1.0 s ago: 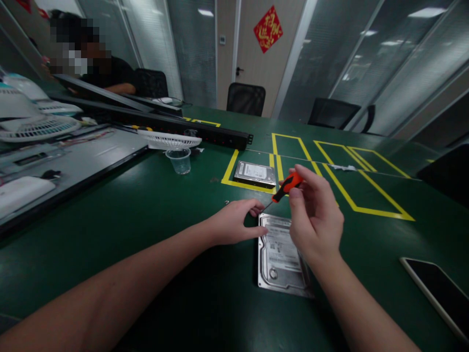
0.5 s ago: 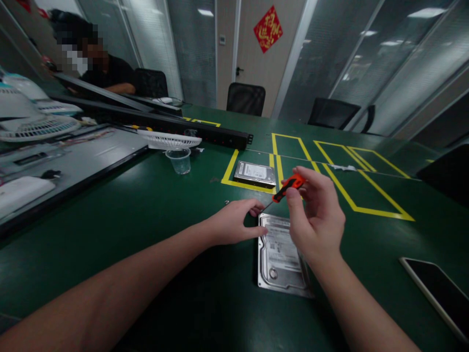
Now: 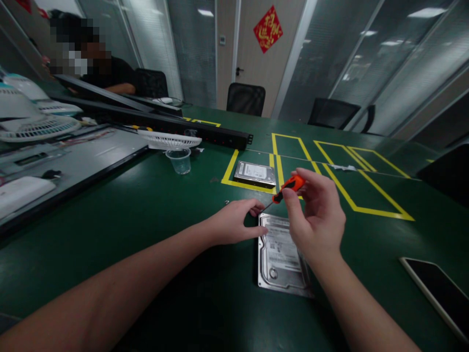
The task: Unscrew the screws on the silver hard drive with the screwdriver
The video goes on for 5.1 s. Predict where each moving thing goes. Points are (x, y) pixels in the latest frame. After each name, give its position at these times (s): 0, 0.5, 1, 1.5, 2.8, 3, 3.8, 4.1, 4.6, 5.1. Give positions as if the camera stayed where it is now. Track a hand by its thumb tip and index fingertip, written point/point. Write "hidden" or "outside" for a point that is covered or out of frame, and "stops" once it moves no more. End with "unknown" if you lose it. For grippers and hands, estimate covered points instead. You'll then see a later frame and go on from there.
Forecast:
right hand: (287, 194)/(296, 170) (288, 194)/(297, 168) (296, 194)/(295, 167) (294, 194)/(293, 168) (296, 193)/(297, 168) (296, 192)/(299, 168) (288, 194)/(299, 168) (298, 192)/(298, 167) (297, 192)/(299, 169) (290, 193)/(297, 172)

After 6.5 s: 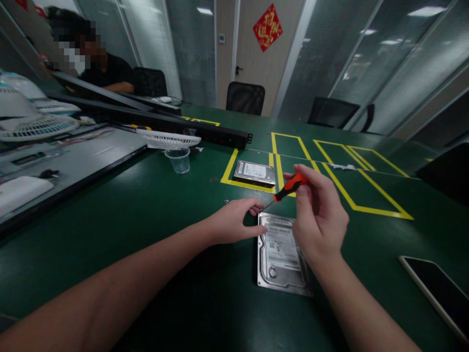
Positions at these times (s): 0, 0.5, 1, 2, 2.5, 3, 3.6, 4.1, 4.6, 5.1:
right hand: (299, 191)/(297, 168) (296, 193)/(297, 169) (295, 192)/(296, 169) (288, 195)/(294, 176) stops

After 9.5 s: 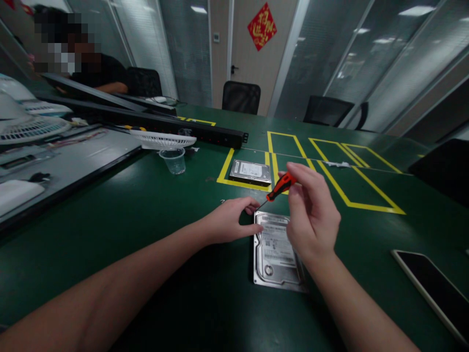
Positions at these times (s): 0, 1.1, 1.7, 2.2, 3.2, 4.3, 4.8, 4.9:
right hand: (293, 192)/(287, 168) (286, 193)/(291, 172) (280, 193)/(289, 172) (275, 195)/(286, 174) (277, 193)/(289, 171) (282, 195)/(286, 169) stops

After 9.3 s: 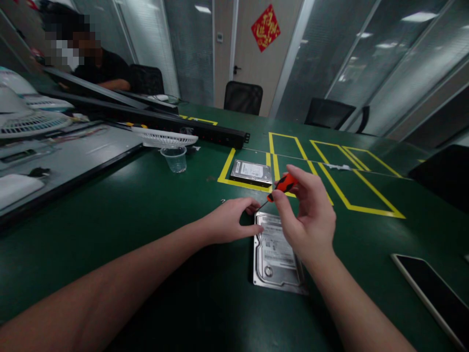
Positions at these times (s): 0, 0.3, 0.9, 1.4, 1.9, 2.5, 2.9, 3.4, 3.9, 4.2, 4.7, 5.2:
right hand: (277, 196)/(287, 167) (278, 196)/(287, 167) (280, 195)/(288, 164) (281, 195)/(287, 165) (283, 192)/(293, 165) (279, 193)/(291, 167) (280, 193)/(292, 168) (281, 193)/(290, 167) (284, 193)/(290, 166) (285, 193)/(291, 166) (281, 192)/(289, 168) (286, 192)/(292, 167)

